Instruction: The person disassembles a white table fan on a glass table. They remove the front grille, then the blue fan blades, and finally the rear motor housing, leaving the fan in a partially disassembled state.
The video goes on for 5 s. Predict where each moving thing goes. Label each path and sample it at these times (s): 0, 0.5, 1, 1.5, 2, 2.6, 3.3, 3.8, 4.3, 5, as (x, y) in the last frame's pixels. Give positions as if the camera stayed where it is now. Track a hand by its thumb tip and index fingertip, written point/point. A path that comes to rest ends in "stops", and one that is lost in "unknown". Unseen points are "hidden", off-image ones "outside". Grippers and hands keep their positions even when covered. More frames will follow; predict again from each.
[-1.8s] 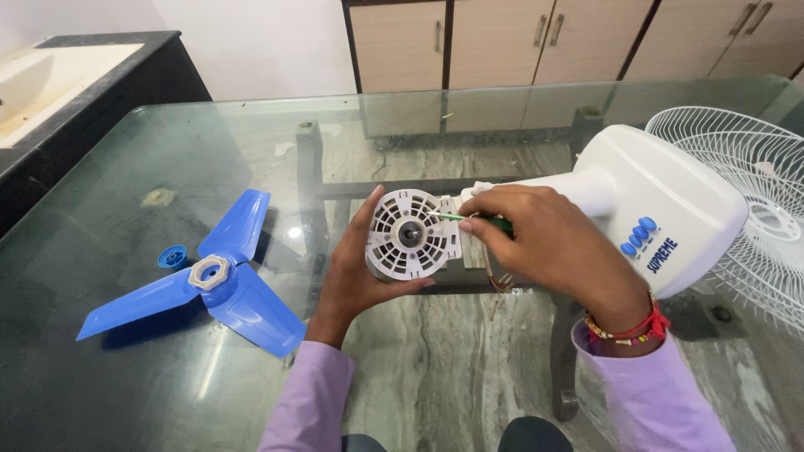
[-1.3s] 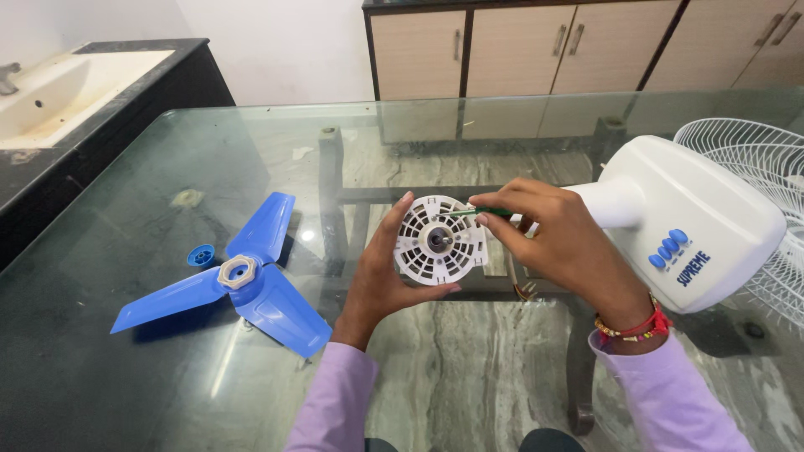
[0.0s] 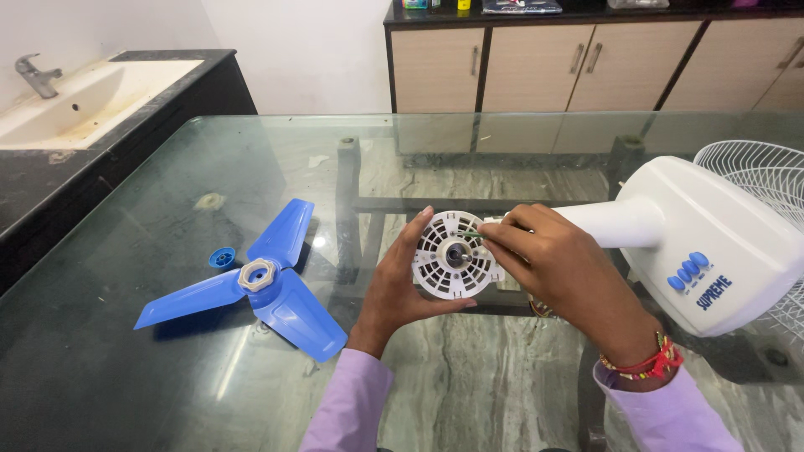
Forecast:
green-handled screwdriver: (485, 235) (484, 237) (485, 238) (485, 238) (480, 244) (475, 245) (470, 239) (470, 240) (472, 243) (466, 247)
left hand: (473, 308)/(428, 210) (473, 306)/(430, 211) (472, 305)/(429, 211) (468, 306)/(428, 213) (464, 305)/(422, 210) (463, 312)/(422, 221) stops
right hand: (490, 251)/(486, 230) (490, 253)/(484, 231) (491, 256)/(485, 233) (494, 257)/(488, 237) (487, 263)/(480, 242) (499, 260)/(472, 234) (495, 253)/(484, 243) stops

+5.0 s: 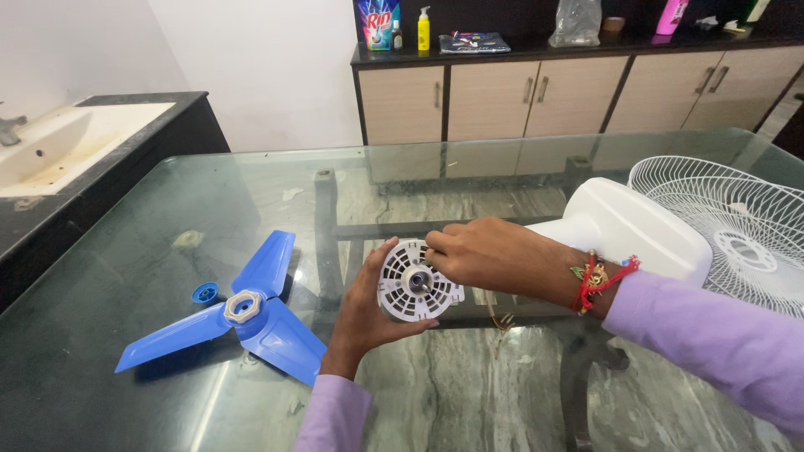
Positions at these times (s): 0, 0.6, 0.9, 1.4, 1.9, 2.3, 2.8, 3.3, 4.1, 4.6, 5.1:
right hand: (456, 263)/(444, 253) (458, 267)/(452, 257) (457, 265)/(451, 253) (454, 263)/(452, 255) (438, 273)/(454, 265) (437, 269)/(452, 260) (441, 256)/(453, 248) (442, 268)/(445, 256) (430, 254)/(443, 260) (431, 266)/(451, 261) (446, 273)/(449, 265)

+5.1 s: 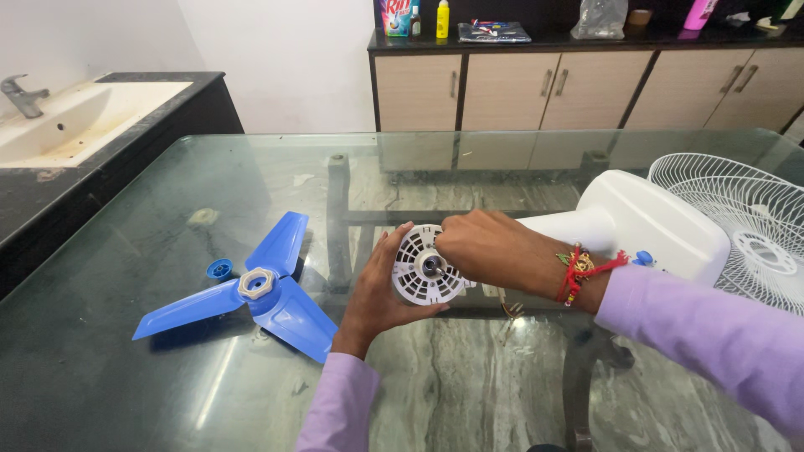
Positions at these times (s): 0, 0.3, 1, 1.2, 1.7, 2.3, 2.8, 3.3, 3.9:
green-handled screwdriver: hidden hidden hidden hidden hidden (451, 244) (445, 244) (467, 245) (468, 249)
right hand: (462, 260)/(465, 252) (462, 260)/(465, 250) (447, 264)/(458, 257) (458, 263)/(460, 256) (453, 264)/(454, 255) (452, 244)/(465, 249) (465, 253)/(461, 239) (453, 250)/(463, 246) (457, 251)/(467, 249)

